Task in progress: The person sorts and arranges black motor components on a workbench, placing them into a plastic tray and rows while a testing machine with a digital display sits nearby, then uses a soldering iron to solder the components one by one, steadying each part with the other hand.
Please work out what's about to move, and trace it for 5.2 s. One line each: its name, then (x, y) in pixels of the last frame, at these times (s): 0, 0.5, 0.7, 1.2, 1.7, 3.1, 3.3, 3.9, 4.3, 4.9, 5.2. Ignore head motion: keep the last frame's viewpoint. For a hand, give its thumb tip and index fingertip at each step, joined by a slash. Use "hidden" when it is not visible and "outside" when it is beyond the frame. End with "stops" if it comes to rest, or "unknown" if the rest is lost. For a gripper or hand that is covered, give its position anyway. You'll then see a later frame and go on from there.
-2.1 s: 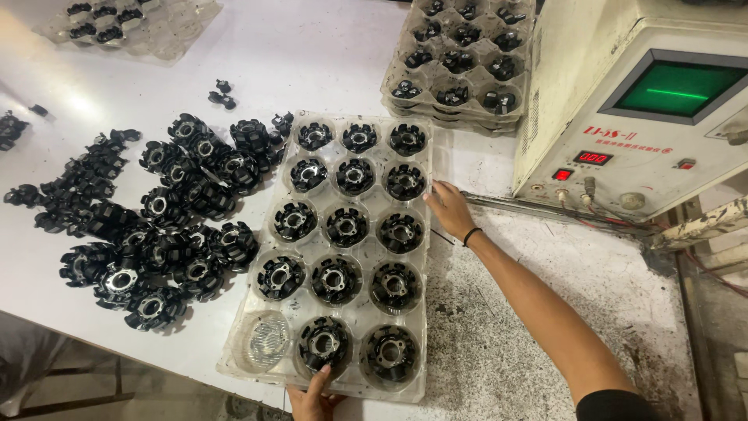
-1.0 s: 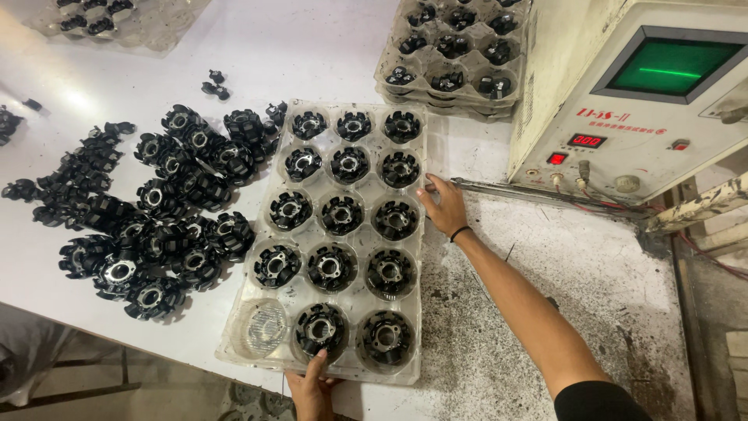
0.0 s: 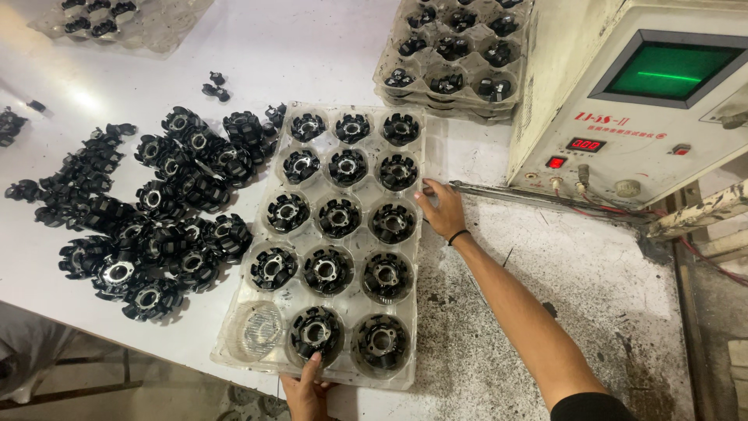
clear plastic tray of stators: (332, 243) (332, 244) (332, 244) (332, 242) (333, 239) (401, 160) (412, 106) (432, 66) stops
left hand: (317, 354)/(295, 344) (318, 354)/(295, 344) (318, 354)/(297, 344) (319, 351)/(297, 341) (321, 350)/(298, 342) (361, 225)/(344, 215) (384, 150)/(366, 150) (412, 148)/(390, 143) (239, 241)/(226, 218) (224, 228)/(196, 214) (259, 230)/(241, 229)
right hand: (415, 195)/(423, 180) (414, 194)/(422, 180) (414, 194)/(422, 180) (413, 204)/(426, 187) (401, 225)/(414, 217) (456, 133)/(458, 133) (460, 103)/(464, 110) (440, 209)/(448, 181) (434, 209)/(442, 181) (458, 262)/(452, 229) (463, 270)/(460, 224)

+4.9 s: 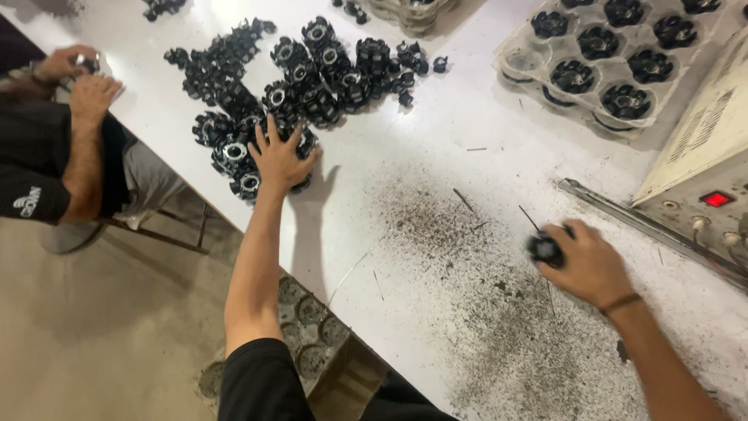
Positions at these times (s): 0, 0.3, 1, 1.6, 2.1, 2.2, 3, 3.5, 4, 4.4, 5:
black ring stator: hidden hidden (356, 211) (487, 244) stops
left hand: (327, 147)/(308, 126) (356, 161)/(340, 154) (335, 181)/(318, 173) (263, 114)/(233, 99) (284, 139)/(266, 131) (294, 143)/(275, 135) (278, 140)/(246, 119) (365, 189)/(350, 168) (316, 82)/(288, 68) (304, 79)/(289, 74) (371, 150)/(362, 142)
right hand: (538, 267)/(545, 231) (542, 276)/(560, 229) (408, 295)/(406, 259) (382, 302)/(380, 265) (382, 302)/(378, 262) (380, 301)/(377, 262) (381, 294)/(379, 260) (381, 295)/(381, 262) (385, 297)/(385, 268) (387, 302)/(389, 275) (385, 294)/(385, 267)

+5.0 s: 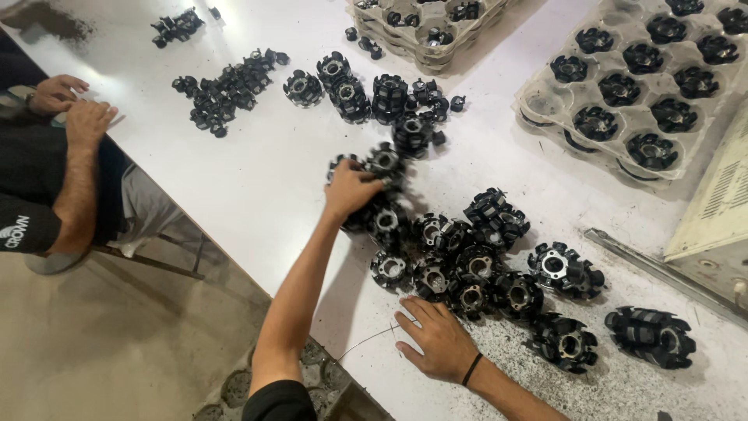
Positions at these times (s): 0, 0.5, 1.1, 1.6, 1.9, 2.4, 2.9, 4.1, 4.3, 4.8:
black ring stator: (666, 339) (666, 339) (666, 339) (666, 339) (666, 339) (653, 334) outside stops
black ring stator: (567, 345) (567, 345) (567, 345) (567, 345) (567, 345) (565, 345) outside outside outside outside
black ring stator: hidden hidden hidden hidden hidden hidden (625, 326) (631, 332) (667, 405) outside
black ring stator: hidden hidden (349, 114) (386, 138) (396, 147) stops
black ring stator: (411, 131) (411, 131) (427, 138) (463, 167) (478, 175) stops
left hand: (385, 187)/(375, 178) (403, 106)/(384, 83) (423, 129)/(388, 123) (456, 170)/(428, 157) (461, 218)/(451, 187) (558, 373)/(563, 338) outside (620, 356)/(633, 323) outside/(651, 405) outside
right hand: (400, 345)/(400, 314) (400, 353)/(404, 325) (399, 350)/(399, 322) (397, 339)/(398, 318) (455, 335)/(452, 317) (623, 349)/(652, 311) outside outside outside outside

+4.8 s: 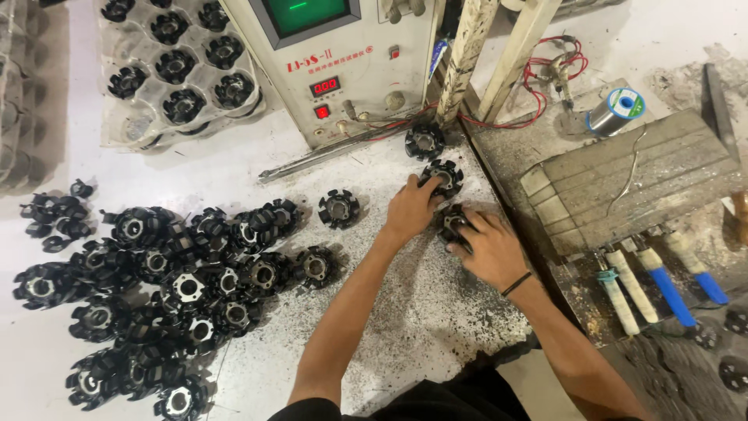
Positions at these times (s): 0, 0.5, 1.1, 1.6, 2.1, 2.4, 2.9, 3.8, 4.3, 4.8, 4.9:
black ring stator: (339, 208) (378, 232) (481, 277) (476, 260) (477, 260) (479, 262) (484, 258) stops
black ring stator: (316, 267) (316, 267) (316, 267) (318, 272) (494, 326) (503, 314) (504, 307) stops
black ring stator: (265, 274) (265, 274) (265, 274) (265, 274) (265, 274) (265, 274) (265, 274) (367, 262) (380, 195) (391, 160) (390, 157)
black ring stator: hidden hidden hidden hidden hidden hidden hidden (274, 270) (414, 260) (403, 204) (401, 197)
left hand: (438, 201)/(438, 177) (392, 249)/(376, 236) (455, 241)/(458, 218) (350, 284)/(338, 259) (482, 299)/(479, 279) (475, 286)/(474, 267) (348, 264)/(323, 247) (300, 282)/(284, 266) (411, 260)/(404, 245) (400, 180)/(395, 163) (400, 175)/(394, 159)
right hand: (451, 250)/(461, 233) (446, 240)/(462, 223) (468, 302)/(481, 284) (464, 283)/(481, 271) (491, 333)/(494, 306) (489, 347)/(499, 320) (490, 327)/(508, 311) (387, 284)/(390, 249) (405, 220)/(399, 202) (406, 230)/(416, 214) (404, 222)/(414, 207)

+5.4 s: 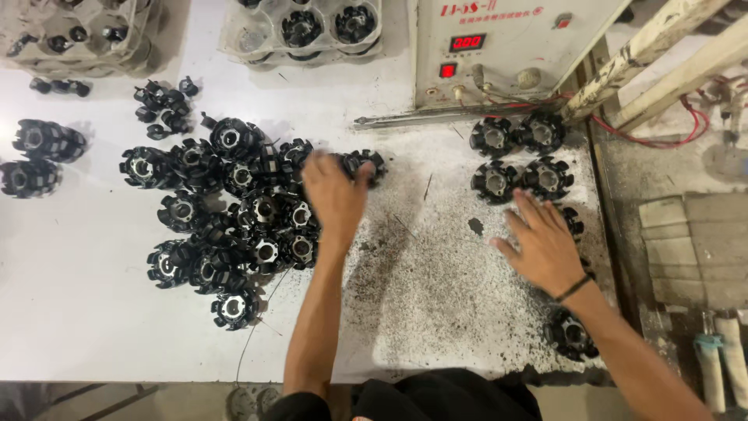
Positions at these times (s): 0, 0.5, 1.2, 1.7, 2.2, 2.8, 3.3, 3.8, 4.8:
black ring stator: hidden (475, 246) (499, 227) (497, 224) (502, 228) stops
black ring stator: (338, 176) (338, 176) (348, 172) (433, 234) (498, 279) (503, 282) stops
black ring stator: (365, 167) (365, 167) (365, 167) (365, 167) (393, 195) (516, 355) (515, 346) (515, 342) (519, 335)
left hand: (382, 166)/(348, 170) (453, 255)/(471, 246) (411, 177)/(389, 160) (424, 248)/(436, 237) (388, 214)/(391, 199) (490, 360)/(502, 341) (492, 259)/(499, 241) (498, 310)/(503, 289) (395, 216)/(374, 192)
right hand: (491, 236)/(507, 208) (491, 207)/(500, 189) (493, 263)/(513, 241) (492, 251)/(509, 238) (489, 306)/(506, 291) (527, 328)/(514, 298) (494, 367)/(514, 337) (498, 365)/(516, 345) (496, 251)/(508, 234)

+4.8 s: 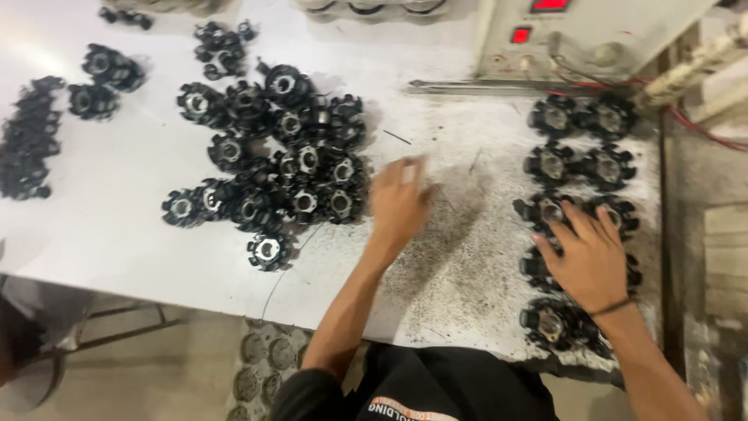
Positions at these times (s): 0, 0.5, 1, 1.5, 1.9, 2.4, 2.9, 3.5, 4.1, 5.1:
black ring stator: (340, 202) (424, 233) (476, 158) (492, 137) (506, 114) stops
black ring stator: (344, 171) (344, 171) (414, 196) (489, 190) (501, 161) stops
black ring stator: (344, 118) (344, 118) (344, 118) (344, 118) (344, 118) (349, 112) (495, 218) (497, 206) stops
black ring stator: hidden hidden hidden hidden hidden hidden (363, 141) (363, 141) (460, 254) (488, 257)
black ring stator: hidden hidden hidden hidden hidden hidden (331, 123) (331, 123) (331, 123) (479, 321)
left hand: (437, 187)/(420, 160) (416, 246)/(430, 215) (411, 223)/(414, 203) (492, 158)/(494, 137) (508, 138)/(512, 115) (373, 115)/(353, 105) (483, 218)/(488, 203) (405, 160)/(386, 142) (444, 236)/(444, 213) (469, 291)/(473, 272)
right hand: (537, 238)/(552, 223) (454, 239)/(455, 215) (466, 185)/(482, 171) (480, 217)/(496, 201) (485, 185)/(506, 171) (495, 188)/(510, 166) (497, 225)/(501, 201) (485, 240)/(507, 213) (471, 261)/(479, 234) (484, 329)/(489, 300)

